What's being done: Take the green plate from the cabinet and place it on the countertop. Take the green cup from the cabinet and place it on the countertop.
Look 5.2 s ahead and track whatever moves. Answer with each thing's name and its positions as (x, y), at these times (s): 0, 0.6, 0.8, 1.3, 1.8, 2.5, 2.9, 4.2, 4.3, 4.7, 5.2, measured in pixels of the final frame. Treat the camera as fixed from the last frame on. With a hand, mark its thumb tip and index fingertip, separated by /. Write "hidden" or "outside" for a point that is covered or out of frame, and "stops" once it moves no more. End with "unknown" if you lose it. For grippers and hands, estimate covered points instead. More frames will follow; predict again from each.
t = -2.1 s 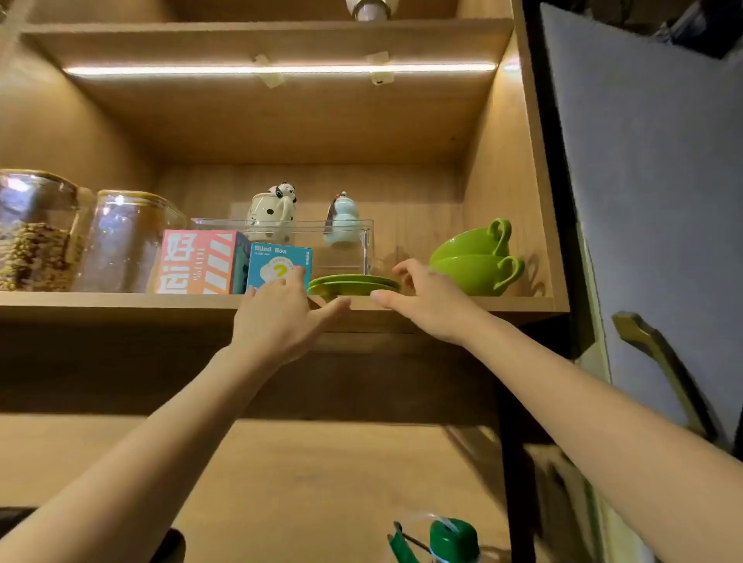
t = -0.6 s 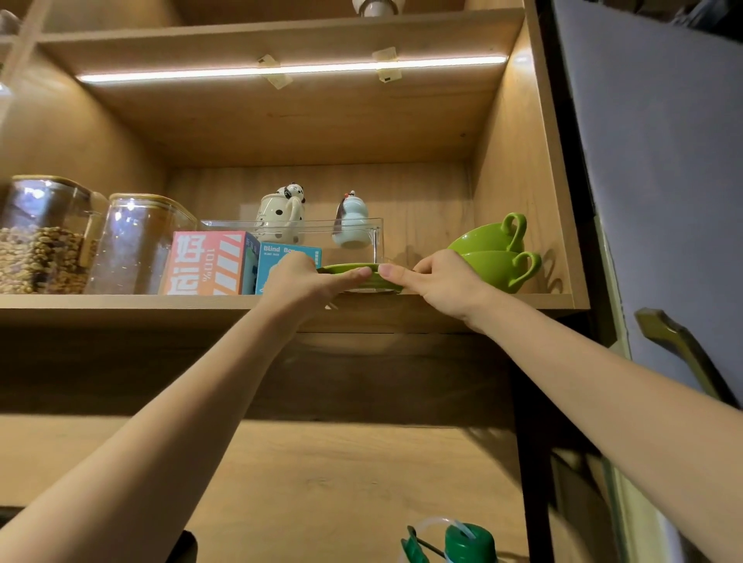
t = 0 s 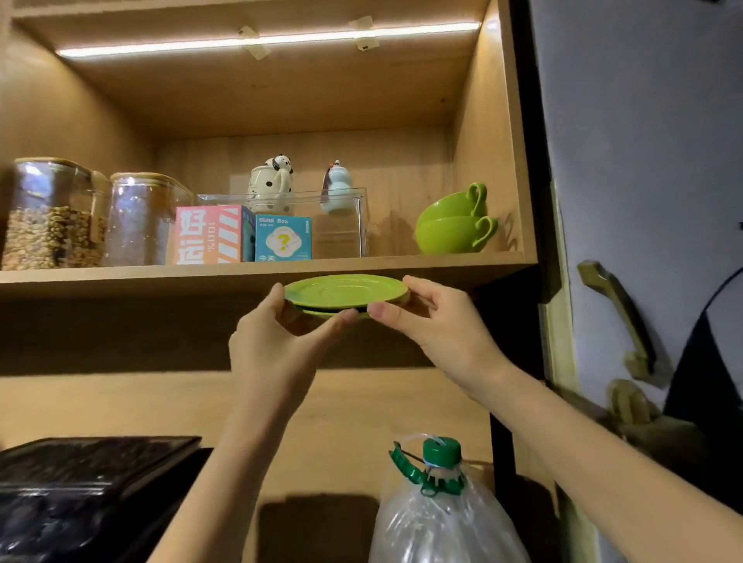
green saucer: (346, 290) outside outside outside outside outside outside hidden hidden hidden hidden
left hand: (370, 309)/(324, 284) outside outside outside outside outside outside (440, 522)/(401, 437) (448, 471)/(406, 391) (464, 312)/(427, 255) (455, 255)/(431, 217)
right hand: (360, 307)/(378, 277) outside outside outside outside outside outside (458, 515)/(438, 482) (458, 468)/(443, 433) (478, 320)/(472, 287) (495, 217)/(500, 208)

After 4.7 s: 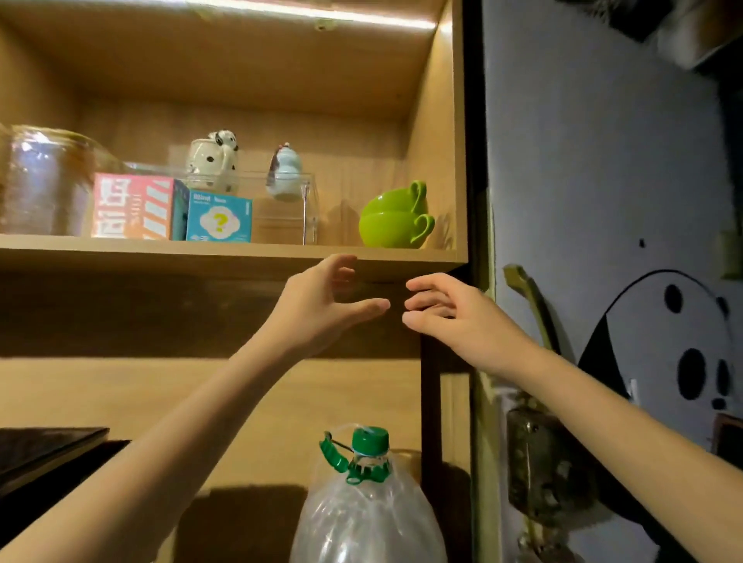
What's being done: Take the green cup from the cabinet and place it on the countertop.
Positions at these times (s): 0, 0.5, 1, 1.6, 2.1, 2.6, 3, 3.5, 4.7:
green cup: (391, 204) (391, 204) (391, 204) (394, 184) (384, 192) (371, 367) outside outside outside
green cup: (391, 230) (391, 230) (391, 229) (394, 217) (381, 233) (367, 415) outside outside outside
left hand: (390, 302)/(361, 245) (391, 248)/(372, 209) (409, 255)/(377, 225) (402, 248)/(373, 200) (393, 263)/(355, 208) (352, 445)/(358, 397) outside outside outside
right hand: (402, 310)/(401, 279) (431, 214)/(438, 206) (420, 210)/(424, 220) (427, 207)/(428, 210) (427, 224)/(427, 226) (423, 410)/(414, 408) outside outside outside

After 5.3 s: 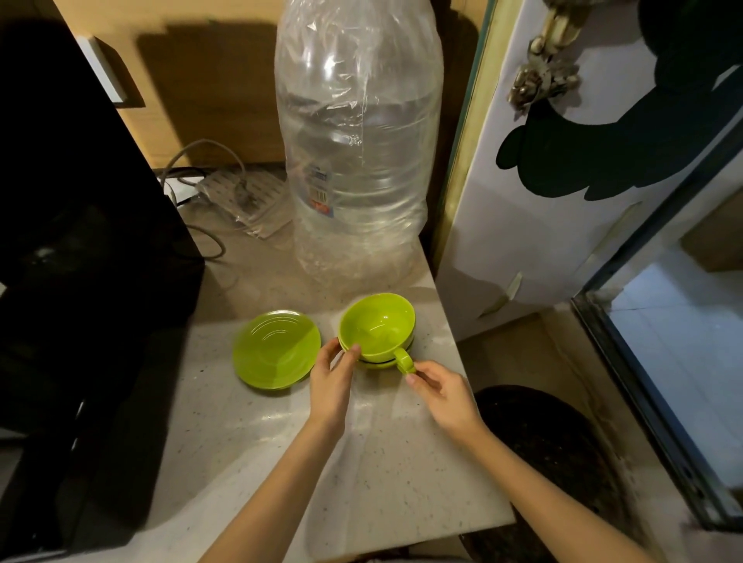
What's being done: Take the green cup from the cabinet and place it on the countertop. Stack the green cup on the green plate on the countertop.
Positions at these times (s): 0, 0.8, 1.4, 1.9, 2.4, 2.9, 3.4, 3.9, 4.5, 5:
green saucer: (276, 349) (276, 349) (276, 346) (267, 358) (280, 434) (282, 443) (284, 438) (280, 447) stops
left hand: (360, 344)/(352, 337) (270, 354)/(248, 321) (295, 383)/(234, 331) (283, 405)/(219, 339) (285, 494)/(232, 415) (286, 511)/(233, 426) (283, 506)/(234, 412) (346, 386)/(323, 344) (382, 367)/(362, 295) (385, 366)/(368, 298)
right hand: (406, 378)/(402, 371) (325, 320)/(318, 297) (305, 323)/(294, 303) (303, 316)/(290, 304) (323, 401)/(306, 384) (318, 418)/(306, 398) (312, 421)/(307, 391) (362, 357)/(360, 343) (417, 340)/(410, 353) (398, 352)/(396, 359)

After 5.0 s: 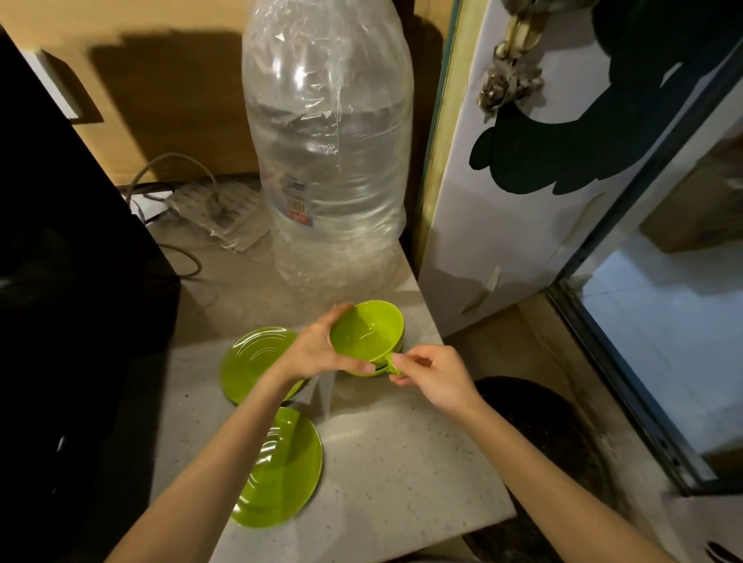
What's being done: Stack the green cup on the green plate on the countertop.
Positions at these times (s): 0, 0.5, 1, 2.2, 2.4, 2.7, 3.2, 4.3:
green cup: (367, 331) (350, 323) (273, 333) (264, 351) (262, 351) (256, 355) stops
green cup: (381, 364) (381, 364) (381, 364) (381, 364) (381, 364) (381, 364) (368, 341) (329, 372)
left hand: (378, 374)/(355, 306) (364, 364)/(330, 295) (292, 377)/(247, 297) (281, 393)/(234, 316) (289, 389)/(239, 313) (325, 367)/(298, 304) (363, 389)/(356, 298) (335, 438)/(311, 317)
right hand: (390, 359)/(389, 367) (383, 346)/(379, 355) (312, 360)/(310, 368) (301, 376)/(297, 381) (303, 374)/(300, 368) (333, 356)/(326, 365) (397, 360)/(395, 354) (368, 406)/(366, 418)

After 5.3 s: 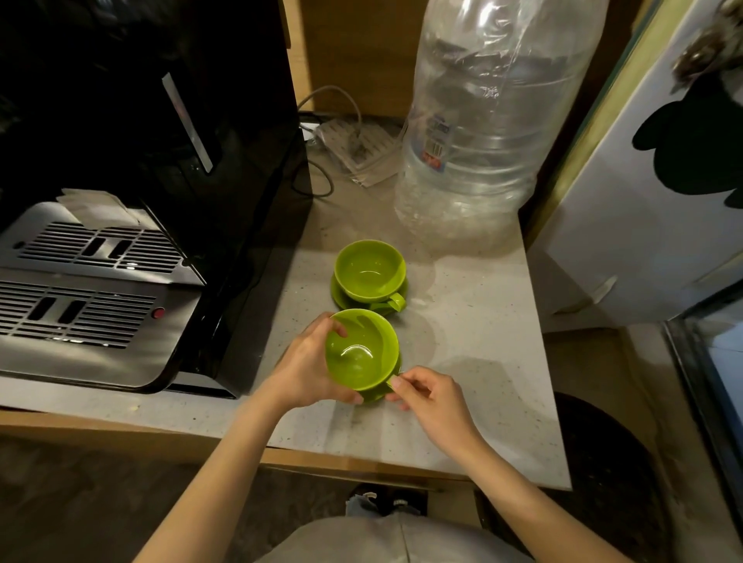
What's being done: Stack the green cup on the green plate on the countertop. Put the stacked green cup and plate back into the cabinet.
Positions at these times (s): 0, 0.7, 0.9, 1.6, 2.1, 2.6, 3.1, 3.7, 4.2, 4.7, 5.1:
green saucer: (371, 391) (371, 391) (371, 391) (357, 395) (391, 367) (479, 196) outside hidden hidden hidden hidden
green cup: (361, 349) (359, 346) (355, 347) (357, 349) (395, 314) (503, 119) outside hidden hidden hidden hidden
left hand: (364, 401)/(348, 332) (370, 398)/(349, 311) (318, 320)/(315, 317) (321, 374)/(320, 373) (356, 340)/(356, 339) (440, 171)/(452, 163) outside unknown
right hand: (391, 380)/(387, 389) (395, 370)/(391, 379) (416, 353)/(411, 346) (393, 365)/(398, 363) (440, 336)/(438, 330) (559, 169)/(562, 167) outside unknown

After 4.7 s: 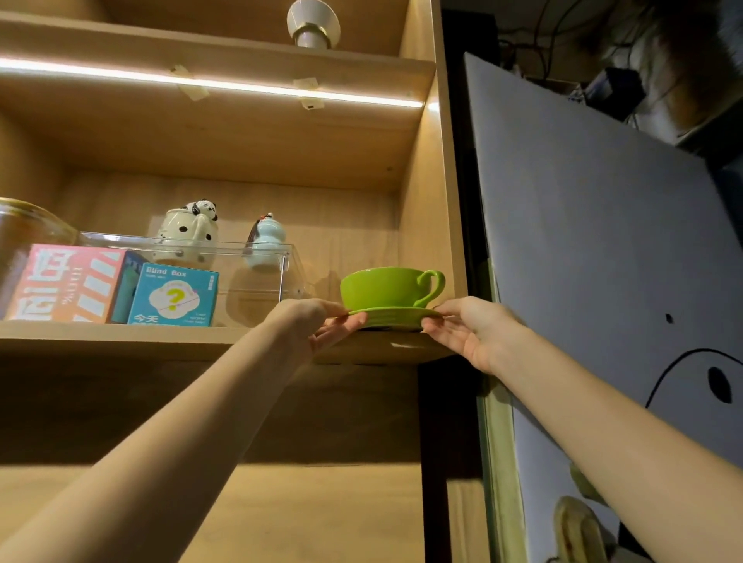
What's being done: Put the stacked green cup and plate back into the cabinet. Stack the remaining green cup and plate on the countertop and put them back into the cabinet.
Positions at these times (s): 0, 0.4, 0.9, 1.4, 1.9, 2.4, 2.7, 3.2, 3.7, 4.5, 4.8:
left hand: (351, 316)/(355, 317) (353, 313)/(354, 317) (364, 364)/(343, 289) (362, 360)/(349, 295) (361, 365)/(350, 297) (326, 393)/(319, 342) outside/(288, 501) unknown
right hand: (435, 317)/(433, 312) (430, 318)/(430, 318) (425, 349)/(425, 303) (420, 350)/(425, 305) (419, 352)/(427, 307) (403, 389)/(407, 344) outside/(363, 509) unknown

